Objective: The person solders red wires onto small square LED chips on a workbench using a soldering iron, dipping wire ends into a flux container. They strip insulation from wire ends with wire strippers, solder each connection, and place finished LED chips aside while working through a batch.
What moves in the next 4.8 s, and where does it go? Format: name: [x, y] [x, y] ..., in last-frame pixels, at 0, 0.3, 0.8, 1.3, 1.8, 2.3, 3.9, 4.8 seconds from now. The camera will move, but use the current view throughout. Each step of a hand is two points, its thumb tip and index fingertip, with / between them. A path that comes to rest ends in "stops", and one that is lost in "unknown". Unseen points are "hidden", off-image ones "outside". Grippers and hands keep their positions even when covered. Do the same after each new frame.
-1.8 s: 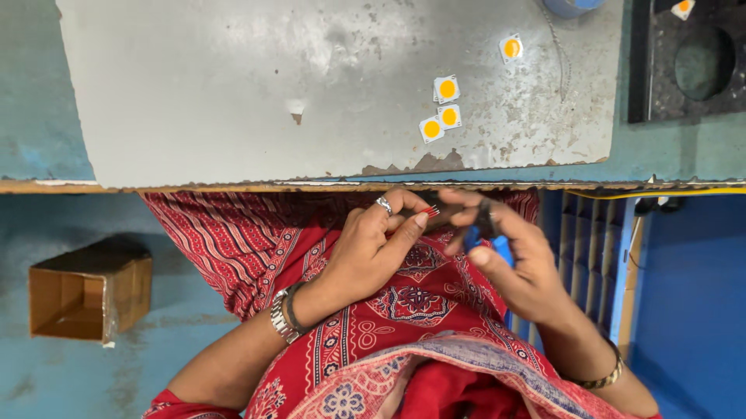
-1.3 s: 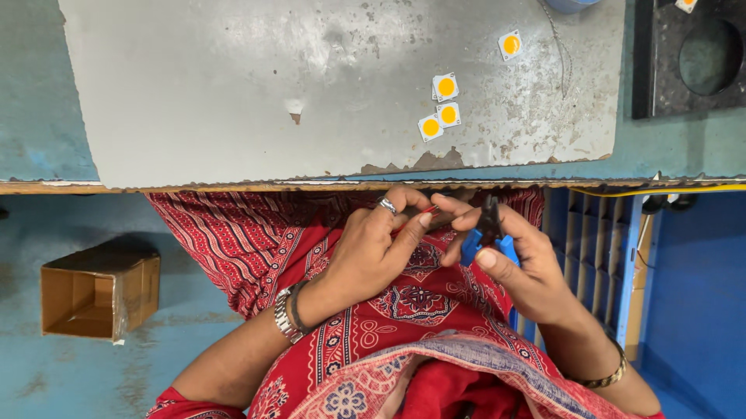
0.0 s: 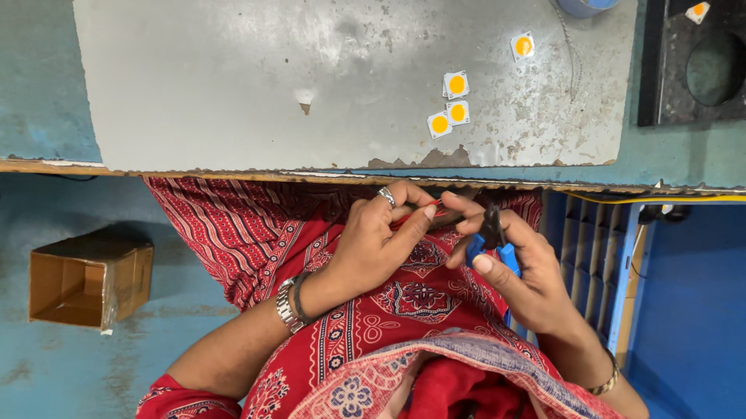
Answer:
blue-handled wire cutters: [492, 237] [494, 229] [475, 240] [467, 236] [472, 233] [472, 233] outside hidden
bundle of red wires: [429, 205] [426, 203] [428, 203] [428, 213] [427, 209] [424, 211] [377, 216] [505, 243]
left hand: [429, 212]/[427, 207] [427, 209]/[423, 204] [425, 209]/[425, 204] [431, 216]/[431, 209] [430, 211]/[432, 206] [430, 213]/[430, 208] [367, 228]/[383, 234] [483, 264]/[489, 250]
right hand: [481, 260]/[468, 232] [484, 251]/[468, 225] [483, 250]/[455, 234] [465, 251]/[447, 242] [464, 249]/[453, 233] [465, 247]/[453, 234] outside [507, 243]/[529, 216]

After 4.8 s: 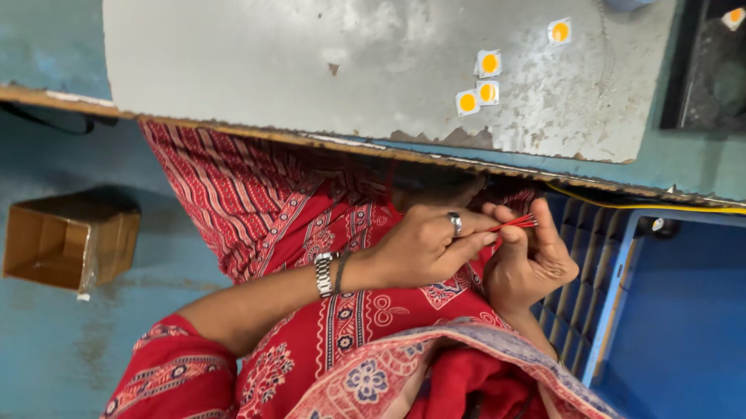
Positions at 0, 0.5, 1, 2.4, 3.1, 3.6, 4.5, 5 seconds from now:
bundle of red wires: [509, 225] [506, 224] [433, 203] [440, 187] [447, 191] [445, 188] [444, 192] [441, 180]
small blue flux cup: [629, 2] [629, 2] [629, 2] [494, 178] [487, 183] [508, 173] [526, 177] [528, 171]
left hand: [486, 242]/[494, 228] [492, 238]/[499, 223] [424, 210]/[434, 206] [433, 188]/[421, 203] [441, 193]/[430, 203] [438, 189]/[426, 202] [437, 193]/[428, 204] [437, 186]/[429, 193]
right hand: [510, 226]/[534, 202] [520, 223]/[530, 204] [576, 76]/outside [465, 208]/[575, 182] [464, 210]/[583, 180] [477, 202]/[618, 171] [492, 200]/[638, 181] [493, 196]/[641, 167]

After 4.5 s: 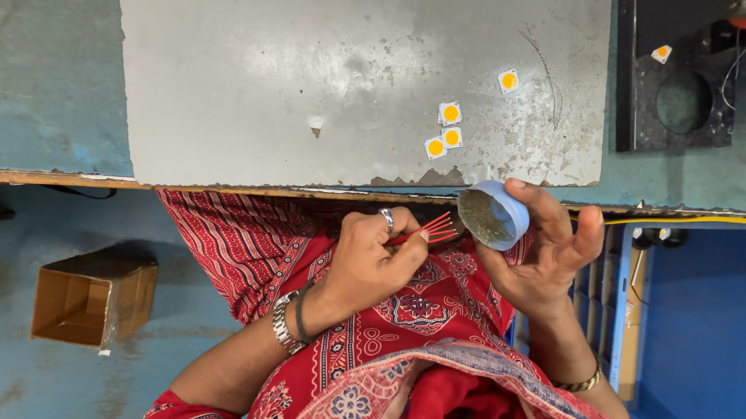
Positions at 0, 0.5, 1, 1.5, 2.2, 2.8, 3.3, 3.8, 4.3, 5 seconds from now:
bundle of red wires: [428, 232] [424, 220] [421, 220] [419, 220] [416, 217] [412, 211] [414, 210] [420, 210] [412, 208] [416, 222]
small blue flux cup: [493, 215] [493, 210] [483, 212] [479, 216] [480, 210] [475, 215] [472, 215] [473, 217] [484, 211] [495, 209]
left hand: [421, 233]/[414, 243] [421, 226]/[415, 232] [418, 226]/[408, 236] [418, 225]/[407, 232] [416, 221]/[406, 229] [421, 212]/[401, 222] [423, 211]/[401, 222] [426, 211]/[410, 219] [420, 217]/[418, 209] [416, 225]/[417, 213]
right hand: [477, 233]/[591, 212] [476, 230]/[591, 199] [469, 233]/[581, 201] [463, 235]/[577, 211] [468, 229]/[578, 209] [463, 233]/[571, 215] [459, 235]/[562, 216] [459, 234]/[561, 215] [466, 238]/[591, 186] [475, 243]/[604, 177]

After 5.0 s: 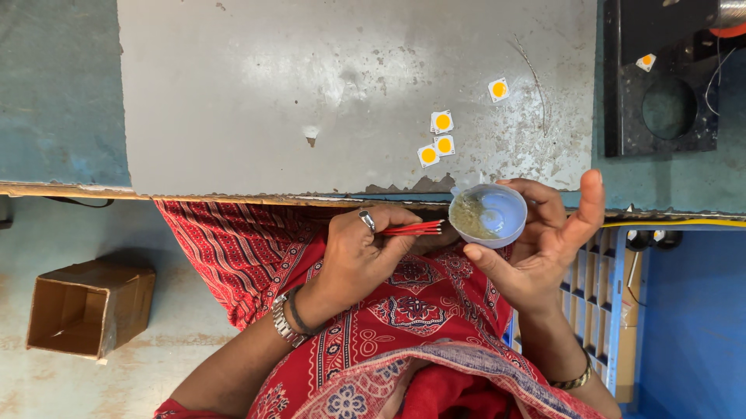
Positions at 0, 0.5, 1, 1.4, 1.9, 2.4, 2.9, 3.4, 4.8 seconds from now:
bundle of red wires: [410, 229] [406, 218] [403, 210] [388, 206] [370, 134] [346, 34] [363, 52] [374, 69] [392, 88]
small blue flux cup: [487, 215] [481, 215] [467, 224] [536, 177] [513, 0] outside stops
square white and yellow LED chip: [442, 122] [442, 122] [442, 122] [442, 122] [442, 122] [423, 97] [436, 50] stops
left hand: [411, 232]/[412, 221] [410, 226]/[409, 226] [402, 219]/[407, 231] [379, 220]/[381, 234] [83, 117]/[93, 130] [352, 53]/[332, 57] [373, 68]/[366, 57] [381, 89]/[381, 71] [383, 104]/[409, 84]
right hand: [468, 249]/[589, 184] [461, 247]/[577, 182] [453, 253]/[567, 195] [508, 208]/[655, 156] [499, 29]/outside [437, 108]/[423, 57] [441, 53]/outside [424, 89]/[434, 16] outside

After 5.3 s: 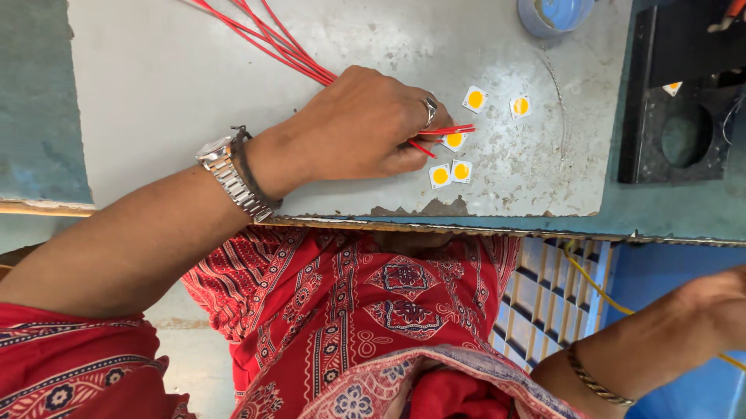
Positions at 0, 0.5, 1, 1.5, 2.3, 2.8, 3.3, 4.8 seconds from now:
bundle of red wires: [425, 136] [424, 140] [423, 142] [425, 142] [428, 145] [430, 145] [434, 144] [425, 54]
yellow and blue soldering iron: hidden hidden [623, 206] [612, 194] [617, 187] [637, 190] [622, 188] [541, 72]
square white and yellow LED chip: [474, 99] [474, 99] [474, 99] [474, 99] [474, 99] [474, 99] [474, 99] [475, 83]
square white and yellow LED chip: [455, 139] [455, 140] [455, 138] [457, 137] [459, 138] [460, 137] [462, 137] outside
left hand: [419, 155]/[439, 127] [418, 156]/[438, 128] [417, 159]/[436, 132] [418, 157]/[440, 126] [419, 159]/[426, 133] [418, 159]/[423, 135] [418, 155]/[408, 136] [424, 66]/[432, 49]

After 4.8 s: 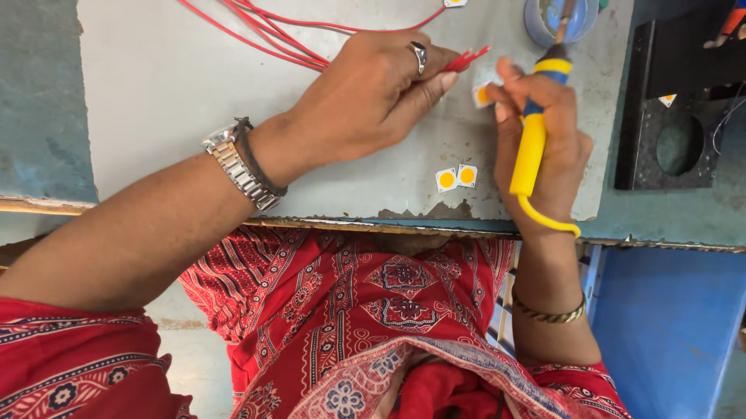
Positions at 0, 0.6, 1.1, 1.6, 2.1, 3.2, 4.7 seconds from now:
bundle of red wires: [443, 69] [425, 114] [435, 136] [438, 139] [446, 144] [449, 141] [447, 97]
yellow and blue soldering iron: [547, 87] [530, 102] [532, 108] [673, 181] [619, 204] [644, 179] [633, 141]
square white and yellow LED chip: [484, 94] [462, 126] [464, 130] [460, 133] [464, 133] [465, 130] [469, 94]
left hand: [441, 80]/[449, 65] [437, 133]/[436, 115] [435, 149]/[451, 124] [430, 145]/[441, 125] [433, 149]/[421, 136] [433, 148]/[423, 132] [439, 126]/[435, 103]
right hand: [503, 105]/[519, 89] [471, 135]/[506, 112] [475, 140]/[508, 118] [650, 200]/[668, 181] [626, 203]/[628, 188] [656, 174]/[639, 167] [608, 158]/[621, 139]

